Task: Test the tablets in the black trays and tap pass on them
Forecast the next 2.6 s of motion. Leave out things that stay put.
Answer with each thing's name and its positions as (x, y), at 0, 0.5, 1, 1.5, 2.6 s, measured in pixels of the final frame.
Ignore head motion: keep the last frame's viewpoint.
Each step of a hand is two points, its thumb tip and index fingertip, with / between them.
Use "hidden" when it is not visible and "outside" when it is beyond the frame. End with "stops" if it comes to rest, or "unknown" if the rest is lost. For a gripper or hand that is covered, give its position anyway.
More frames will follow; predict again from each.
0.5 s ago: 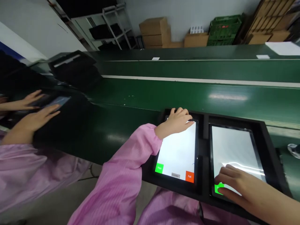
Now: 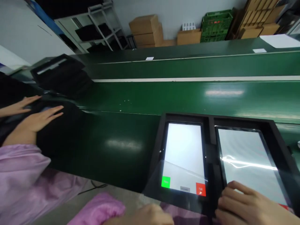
clear protective screen film: (180, 184) (164, 165) (183, 157) (190, 105) (185, 155)
right hand: (222, 207)/(222, 221) (193, 207)/(189, 210) (193, 164)/(191, 170) (206, 100)/(212, 100) outside/(210, 216)

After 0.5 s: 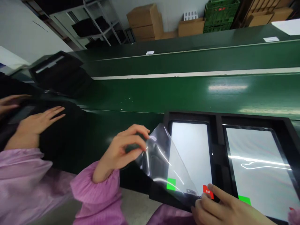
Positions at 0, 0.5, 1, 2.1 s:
clear protective screen film: (169, 166) (188, 157) (195, 103) (190, 155)
left hand: (138, 152)/(142, 161) (173, 125)/(182, 119) (155, 133)/(164, 124) (173, 181)/(156, 142)
right hand: (201, 211)/(196, 212) (200, 165)/(198, 172) (213, 96)/(221, 96) outside/(221, 223)

